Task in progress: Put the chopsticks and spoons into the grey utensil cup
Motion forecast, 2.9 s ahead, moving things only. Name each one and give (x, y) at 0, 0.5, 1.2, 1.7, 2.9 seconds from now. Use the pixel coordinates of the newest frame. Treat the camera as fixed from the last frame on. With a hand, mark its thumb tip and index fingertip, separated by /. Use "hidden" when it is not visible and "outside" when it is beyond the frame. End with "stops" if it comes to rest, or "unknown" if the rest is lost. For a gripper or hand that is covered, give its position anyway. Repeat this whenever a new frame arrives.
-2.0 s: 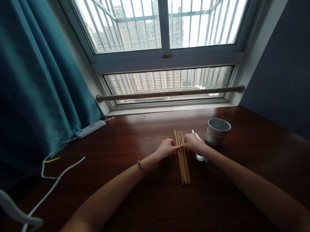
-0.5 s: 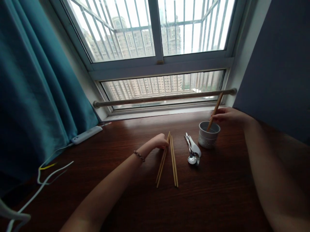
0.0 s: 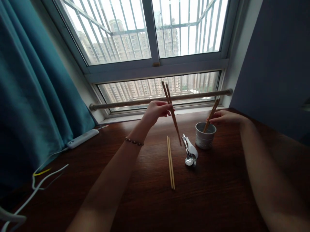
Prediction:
pair of wooden chopsticks: (172, 111) (211, 106) (210, 116) stops
pair of wooden chopsticks: (170, 162) (170, 162) (170, 162) (169, 162) (219, 113)
left hand: (171, 105)/(173, 108) (214, 105)/(213, 107) (203, 118)/(199, 115) (168, 150)/(166, 154) (172, 146)/(173, 150)
right hand: (211, 122)/(207, 123) (221, 119)/(218, 120) (217, 123)/(219, 126) (164, 154)/(168, 155) (215, 116)/(216, 115)

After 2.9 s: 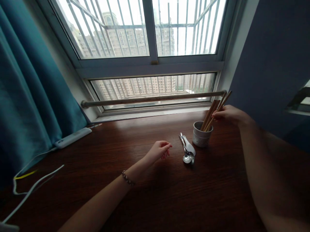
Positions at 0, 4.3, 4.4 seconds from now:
left hand: (171, 144)/(172, 149) (211, 132)/(204, 119) (211, 133)/(204, 119)

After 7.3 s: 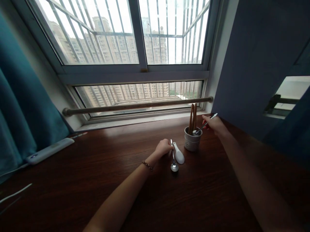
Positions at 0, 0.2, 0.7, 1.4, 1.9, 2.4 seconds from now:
metal spoon: (205, 124) (201, 129) (200, 130) (200, 130) (200, 130) hidden
metal spoon: (173, 157) (172, 157) (165, 155) (181, 120) (184, 126) (184, 127)
white ceramic soup spoon: (179, 154) (179, 154) (179, 154) (179, 154) (179, 157) (200, 122)
left hand: (172, 146)/(170, 147) (171, 147)/(169, 147) (170, 138)/(169, 141) (182, 115)/(183, 115) (185, 124)/(184, 125) (183, 128)/(181, 129)
right hand: (202, 116)/(203, 123) (196, 125)/(201, 128) (204, 118)/(209, 123) (180, 142)/(183, 145) (173, 152)/(177, 151) (199, 121)/(198, 121)

